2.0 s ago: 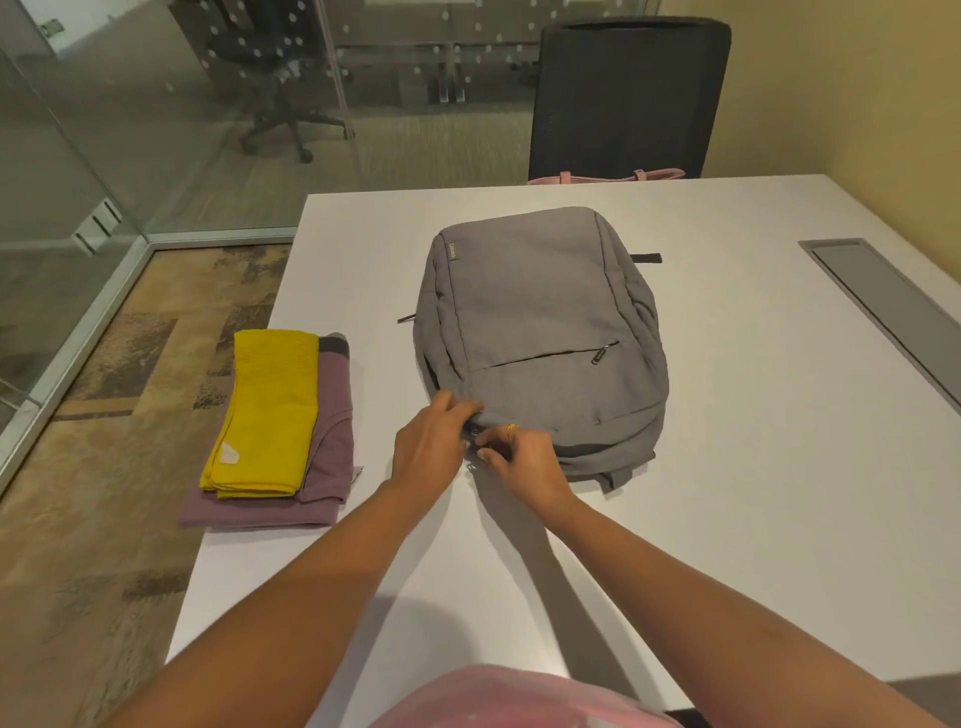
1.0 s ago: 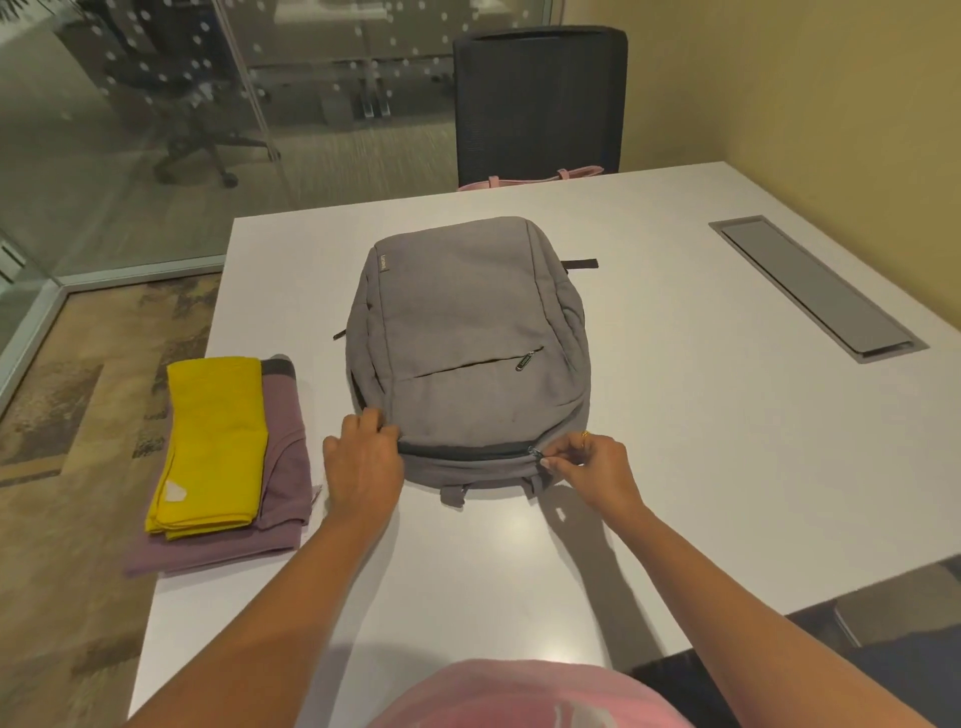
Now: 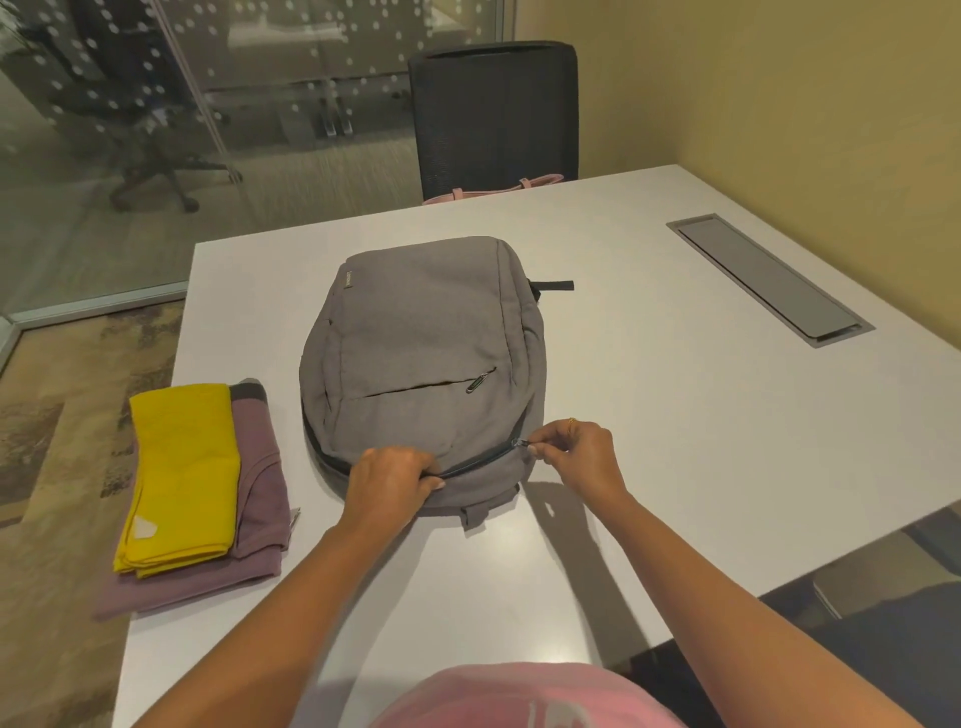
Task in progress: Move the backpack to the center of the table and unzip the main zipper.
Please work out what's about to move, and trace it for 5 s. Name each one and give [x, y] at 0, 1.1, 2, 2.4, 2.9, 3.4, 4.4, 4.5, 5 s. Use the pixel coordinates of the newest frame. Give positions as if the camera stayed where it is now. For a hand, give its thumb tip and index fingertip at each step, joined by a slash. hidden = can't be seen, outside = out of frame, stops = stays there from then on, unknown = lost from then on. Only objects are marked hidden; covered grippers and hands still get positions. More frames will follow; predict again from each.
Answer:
gray backpack with blue lining: [425, 375] [421, 375] [426, 378] [426, 370] [430, 369] [426, 373] [430, 382] [431, 385] [458, 394]
left hand: [445, 467]/[438, 459] [491, 446]/[474, 447] [546, 390]/[504, 399] [532, 394]/[508, 396] [508, 365]/[482, 372] [502, 362]/[477, 375] [433, 451]/[420, 429] [420, 472]/[399, 443] [408, 490]/[393, 494]
right hand: [535, 448]/[532, 443] [554, 430]/[559, 425] [564, 397]/[573, 395] [568, 390]/[576, 387] [567, 344]/[575, 338] [554, 332]/[562, 326] [508, 409]/[497, 397] [508, 401]/[495, 391] [577, 400]/[565, 390]

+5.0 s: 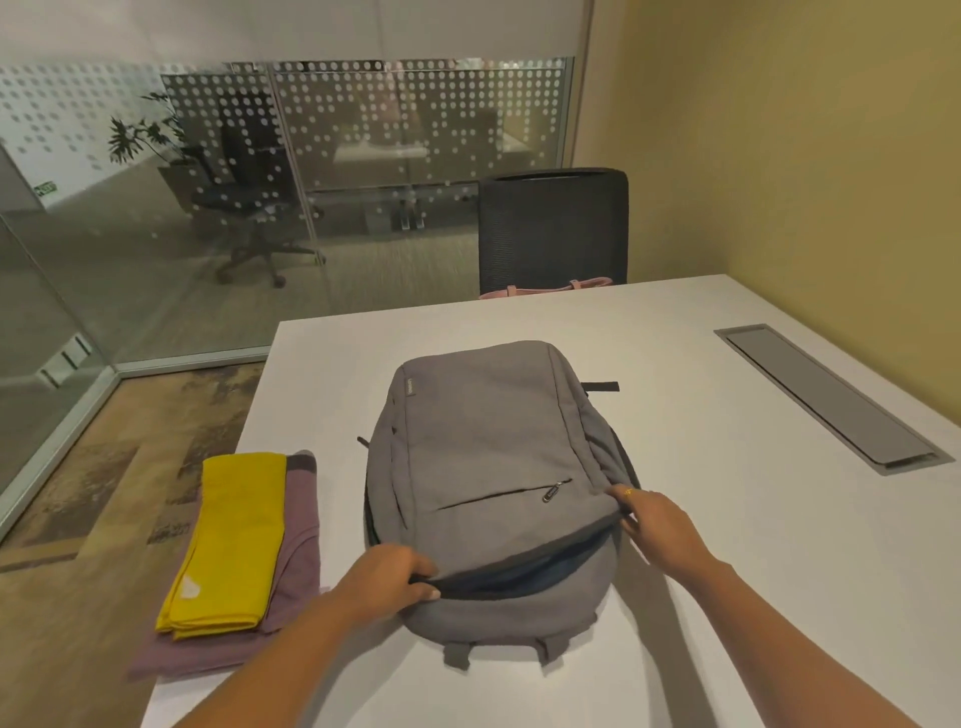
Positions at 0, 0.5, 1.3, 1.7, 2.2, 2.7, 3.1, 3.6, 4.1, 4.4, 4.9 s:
gray backpack with blue lining: [495, 488] [510, 504] [501, 447] [492, 432] [501, 440] [500, 442] [495, 434] [499, 443] [501, 455] [501, 461] [504, 473]
left hand: [437, 582]/[422, 584] [459, 571]/[440, 579] [407, 308]/[408, 314] [411, 314]/[411, 320] [490, 375]/[469, 348] [484, 393]/[462, 365] [483, 393]/[463, 365] [483, 393]/[463, 366] [480, 426]/[437, 393] [469, 428]/[439, 402] [448, 431]/[437, 406]
right hand: [616, 507]/[604, 495] [647, 502]/[628, 480] [584, 330]/[579, 320] [554, 339]/[556, 347] [548, 353]/[559, 361] [541, 354]/[555, 342] [484, 385]/[492, 366] [484, 390]/[491, 370] [488, 393]/[492, 371] [494, 411]/[497, 386] [503, 425]/[506, 396]

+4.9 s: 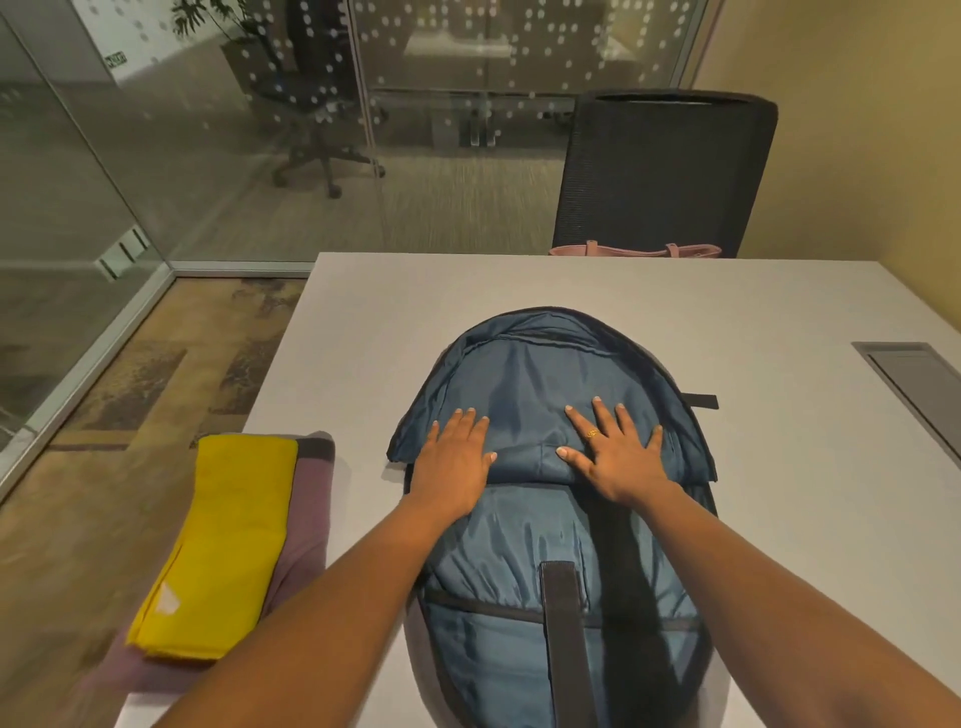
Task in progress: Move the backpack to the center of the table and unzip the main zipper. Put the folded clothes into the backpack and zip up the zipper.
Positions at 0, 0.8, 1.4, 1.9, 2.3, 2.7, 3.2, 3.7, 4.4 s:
gray backpack with blue lining: [556, 518] [566, 534] [558, 527] [548, 536] stops
stack of folded yellow and mauve clothes: [233, 555] [241, 549] [240, 558] [254, 550] [293, 554] [323, 563] [316, 568] [252, 606] [262, 600]
left hand: [491, 444]/[482, 405] [307, 548]/[269, 514] [236, 519]/[219, 490] [241, 523]/[187, 501] [285, 531]/[236, 505] [300, 546]/[232, 543] [300, 553]/[248, 547] [243, 588]/[218, 528] [243, 625]/[182, 589]
right hand: [561, 445]/[570, 403] [517, 480]/[522, 421] [506, 485]/[513, 424] [474, 505]/[485, 452] [347, 543]/[364, 504] [311, 568]/[354, 516] [300, 591]/[337, 530] [252, 575]/[270, 563] [294, 570]/[327, 493]

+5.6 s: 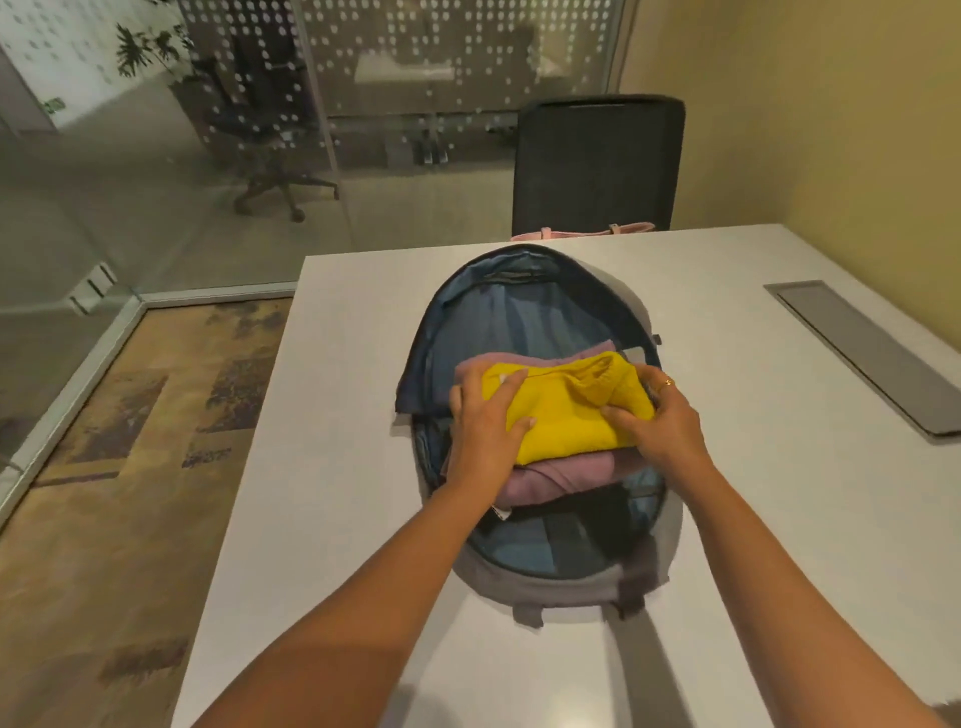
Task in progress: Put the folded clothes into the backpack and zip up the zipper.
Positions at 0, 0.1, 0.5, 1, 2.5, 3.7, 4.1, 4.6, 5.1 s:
stack of folded yellow and mauve clothes: [559, 423] [568, 444] [567, 469] [559, 478] [552, 464] [558, 446] [553, 459] [543, 452] [542, 465]
left hand: [531, 411]/[522, 362] [543, 434]/[537, 389] [551, 463]/[530, 414] [527, 376]/[507, 314] [513, 358]/[504, 337] [635, 471]/[616, 411] [603, 508]/[585, 440] [609, 491]/[600, 407] [565, 375]/[575, 350]
right hand: [602, 405]/[623, 368] [613, 430]/[636, 397] [611, 434]/[643, 388] [565, 452]/[574, 422] [529, 511]/[525, 449] [601, 328]/[605, 295] [613, 337]/[634, 313] [593, 393]/[628, 407] [589, 416]/[637, 414]

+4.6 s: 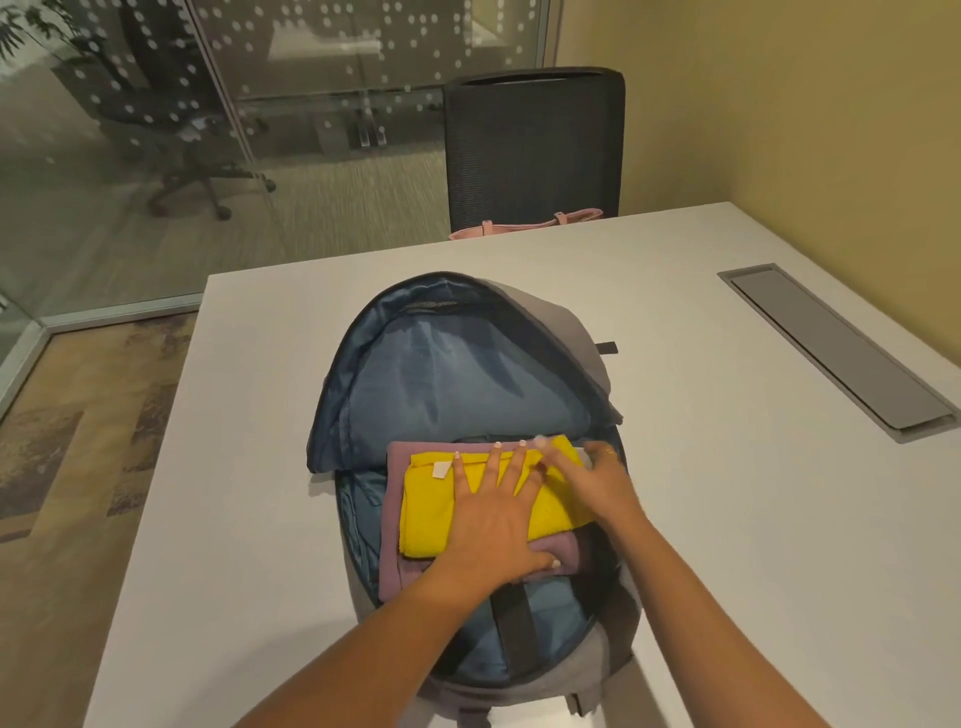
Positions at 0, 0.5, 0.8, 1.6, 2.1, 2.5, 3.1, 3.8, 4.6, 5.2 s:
gray backpack with blue lining: [476, 483] [479, 487] [476, 484] [472, 487] [474, 449] [476, 460] [480, 463] [479, 458] [479, 462] [479, 450]
stack of folded yellow and mauve clothes: [483, 510] [485, 521] [482, 524] [486, 524] [491, 457] [493, 462] [466, 467] [474, 456] [475, 447] [476, 423]
left hand: [562, 550]/[544, 448] [502, 415]/[512, 381] [491, 439]/[485, 370] [482, 415]/[480, 391] [467, 364]/[452, 366] [463, 385]/[456, 374] [481, 370]/[463, 379] [485, 361]/[465, 376] [468, 342]/[459, 335] [471, 327]/[466, 315]
right hand: [534, 438]/[578, 439] [533, 459]/[588, 445] [531, 460]/[574, 440] [530, 456]/[568, 434] [546, 398]/[582, 384] [553, 412]/[588, 403] [512, 419]/[533, 400] [449, 492]/[463, 442] [490, 497]/[464, 444] [491, 492]/[483, 428]

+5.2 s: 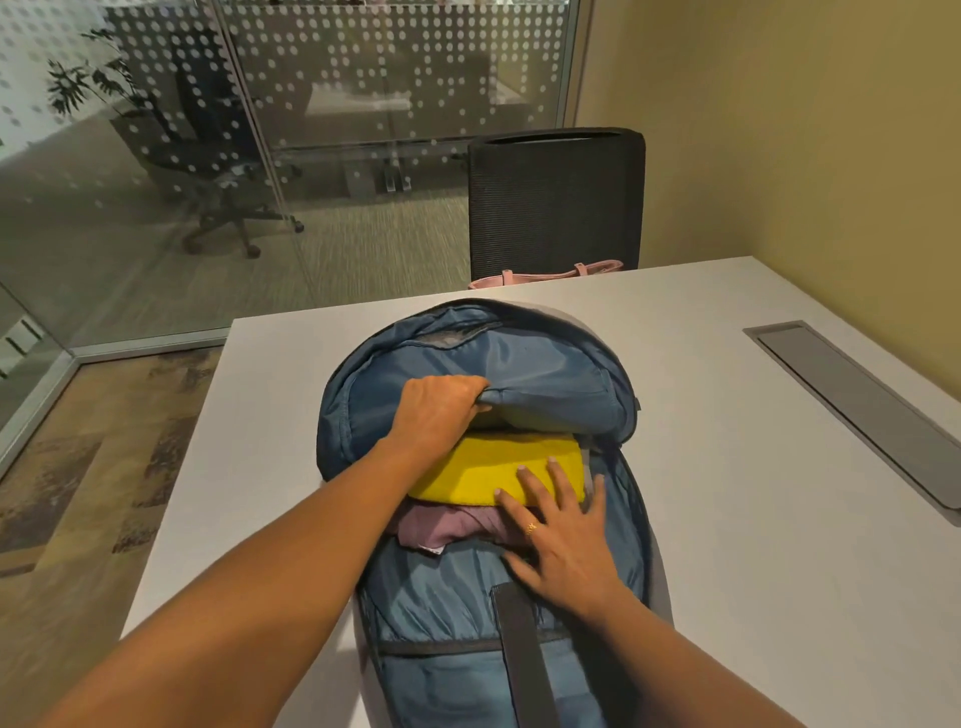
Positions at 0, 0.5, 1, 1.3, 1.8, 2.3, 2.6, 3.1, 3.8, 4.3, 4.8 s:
gray backpack with blue lining: [495, 518] [490, 511] [490, 511] [491, 514] [492, 515] [493, 527] [487, 537] [482, 545] [484, 543] [482, 567] [482, 609]
stack of folded yellow and mauve clothes: [493, 486] [482, 479] [483, 477] [484, 480] [491, 478] [516, 494] [516, 494] [516, 494] [516, 494] [516, 494] hidden
left hand: [490, 390]/[485, 376] [479, 380]/[478, 365] [481, 385]/[479, 366] [482, 388]/[482, 367] [486, 393]/[489, 369] [493, 465]/[483, 402] [496, 479]/[482, 412] [491, 490]/[473, 420] [485, 505]/[470, 436] [472, 483]/[451, 415] [505, 482]/[476, 425]
right hand: [507, 565]/[500, 493] [549, 501]/[515, 479] [546, 475]/[538, 447] [552, 531]/[552, 477] [505, 536]/[477, 476] [566, 494]/[583, 471] [575, 534]/[605, 504] [544, 425]/[549, 406] [547, 368]/[556, 340] [595, 403]/[590, 382] [660, 605]/[650, 602]

